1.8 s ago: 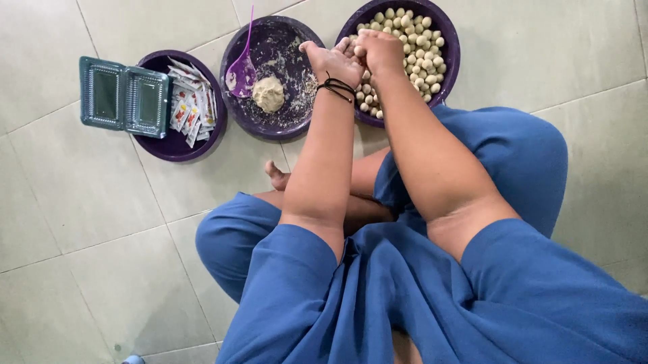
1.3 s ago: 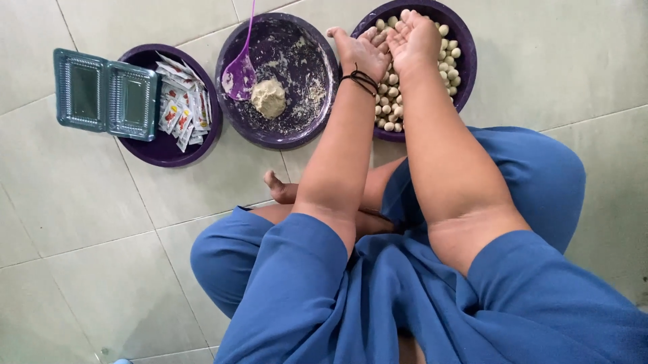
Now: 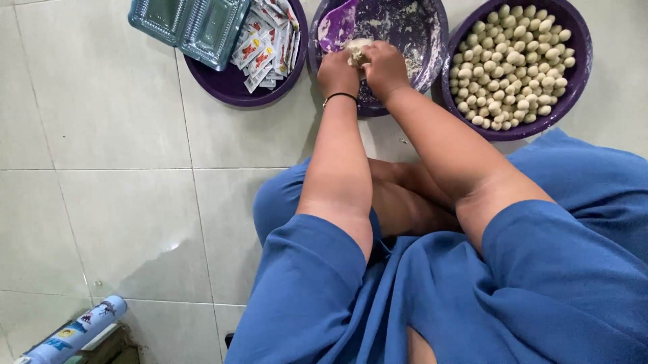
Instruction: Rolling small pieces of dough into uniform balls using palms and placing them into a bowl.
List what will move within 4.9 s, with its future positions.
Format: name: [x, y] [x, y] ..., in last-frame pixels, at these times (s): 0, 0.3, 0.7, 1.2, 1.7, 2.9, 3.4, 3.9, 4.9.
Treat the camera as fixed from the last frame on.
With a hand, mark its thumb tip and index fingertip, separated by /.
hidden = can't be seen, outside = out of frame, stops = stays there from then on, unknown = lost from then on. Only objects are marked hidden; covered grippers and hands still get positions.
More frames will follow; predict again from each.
small pale piece of dough: hidden hidden hidden hidden [349, 56] [359, 46] [397, 34] [438, 99] [429, 90]
left hand: [350, 62]/[355, 56] [346, 65]/[352, 72] [324, 61]/[331, 49] [329, 62]/[342, 55] [338, 64]/[345, 61] [352, 57]/[350, 48] [388, 47]/[394, 23] [434, 99]/[445, 84] [430, 87]/[435, 62]
right hand: [367, 63]/[363, 47] [370, 56]/[366, 58] [350, 73]/[348, 46] [363, 57]/[360, 59] [359, 58]/[358, 63] [364, 56]/[351, 43] [396, 33]/[405, 37] [446, 126]/[454, 85] [438, 112]/[448, 88]

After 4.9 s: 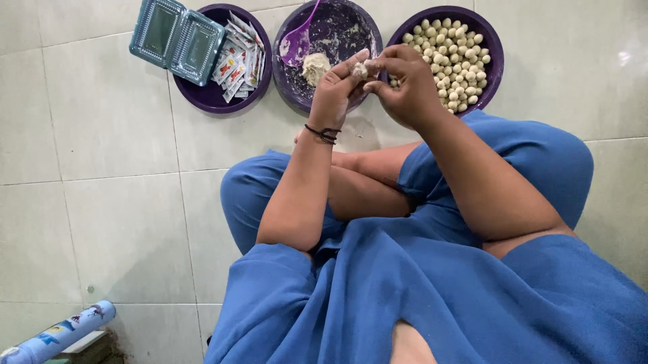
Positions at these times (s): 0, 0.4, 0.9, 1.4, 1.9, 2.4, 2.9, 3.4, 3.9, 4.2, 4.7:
small pale piece of dough: [359, 71] [372, 62] [366, 78] [362, 71] [360, 65] [366, 69] [347, 80] hidden hidden hidden hidden
left hand: [364, 71]/[367, 52] [359, 63]/[366, 53] [367, 78]/[367, 71] [357, 72]/[356, 75] [357, 67]/[360, 61] [361, 68]/[364, 67] [300, 52]/[360, 29] [311, 61]/[343, 22] [347, 76]/[357, 34] [319, 64]/[328, 27] [333, 68]/[353, 36]
right hand: [365, 84]/[368, 63] [383, 62]/[381, 56] [371, 74]/[383, 72] [361, 90]/[367, 54] [371, 70]/[373, 43] [362, 84]/[366, 55] [372, 84]/[373, 31] [391, 51]/[363, 22] [416, 30]/[385, 7] [386, 60]/[352, 35] [378, 56]/[373, 24]

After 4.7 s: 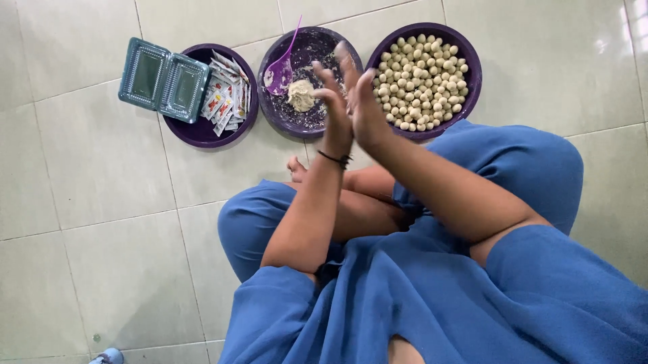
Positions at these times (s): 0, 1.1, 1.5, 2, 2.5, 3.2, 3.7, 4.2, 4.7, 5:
left hand: [317, 96]/[334, 63] [335, 108]/[346, 69] [332, 108]/[350, 69] [336, 106]/[353, 70] [327, 106]/[350, 67] [295, 98]/[302, 57] [300, 101]/[320, 56] [299, 99]/[307, 62] [303, 97]/[314, 63] [339, 103]/[349, 70]
right hand: [359, 81]/[352, 50] [396, 56]/[366, 31] [393, 59]/[366, 31] [387, 63]/[365, 36] [383, 64]/[368, 38] [358, 87]/[342, 61] [344, 105]/[329, 79] [349, 96]/[332, 80] [384, 65]/[362, 41] [377, 73]/[364, 53]

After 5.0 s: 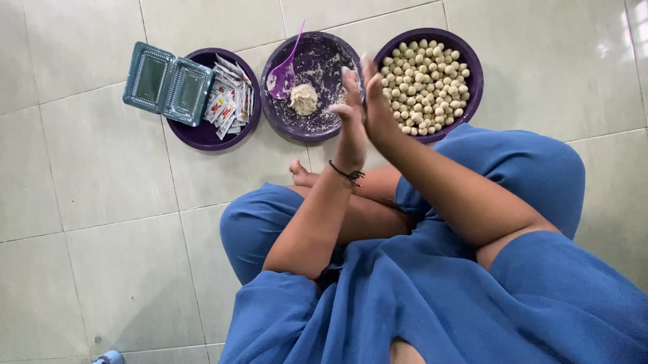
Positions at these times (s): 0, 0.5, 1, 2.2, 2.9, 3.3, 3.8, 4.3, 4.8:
left hand: [342, 107]/[352, 75] [322, 105]/[334, 66] [344, 110]/[355, 78] [307, 101]/[311, 67] [336, 114]/[342, 74] [327, 108]/[334, 71] [343, 110]/[354, 75] [325, 105]/[332, 72] [320, 111]/[335, 67]
right hand: [380, 78]/[367, 57] [376, 80]/[363, 60] [379, 81]/[368, 62] [355, 110]/[339, 82] [391, 70]/[369, 44] [385, 76]/[356, 53] [376, 80]/[359, 54] [383, 83]/[355, 61] [384, 85]/[354, 61]

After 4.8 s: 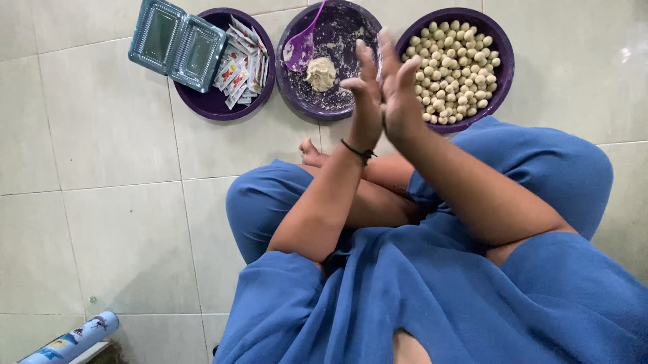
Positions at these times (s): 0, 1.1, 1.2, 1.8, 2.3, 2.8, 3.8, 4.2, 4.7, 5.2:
left hand: [343, 88]/[362, 41] [356, 88]/[370, 48] [353, 91]/[374, 46] [338, 78]/[356, 43] [336, 81]/[356, 40] [326, 81]/[358, 36] [360, 83]/[384, 50] [360, 90]/[384, 51] [362, 93]/[379, 53] [362, 97]/[378, 54]
right hand: [421, 64]/[385, 35] [429, 60]/[399, 25] [421, 61]/[401, 37] [389, 89]/[381, 59] [392, 79]/[387, 54] [395, 82]/[390, 50] [412, 63]/[408, 33] [426, 53]/[414, 15] [430, 52]/[411, 20] [426, 57]/[402, 22]

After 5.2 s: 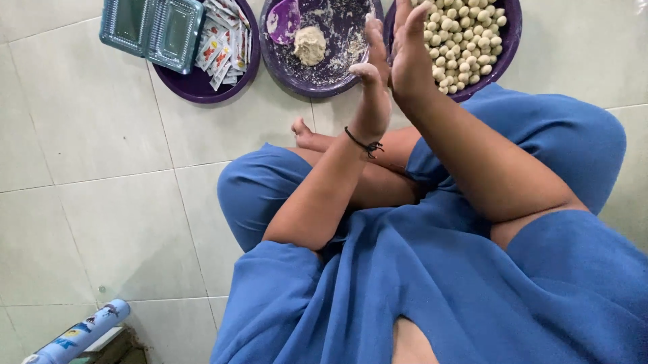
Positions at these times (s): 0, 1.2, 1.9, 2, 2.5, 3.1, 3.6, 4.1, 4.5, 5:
left hand: [352, 71]/[369, 20] [325, 61]/[329, 3] [338, 64]/[354, 12] [350, 70]/[370, 18] [347, 69]/[369, 16] [330, 66]/[366, 12] [330, 66]/[362, 9] [331, 65]/[360, 11] [340, 66]/[363, 13] [334, 67]/[360, 14]
right hand: [422, 21]/outside [378, 65]/[361, 32] [411, 30]/outside [424, 16]/outside [424, 23]/outside [397, 33]/outside [397, 31]/outside [400, 35]/outside [402, 32]/outside [380, 55]/[357, 5]

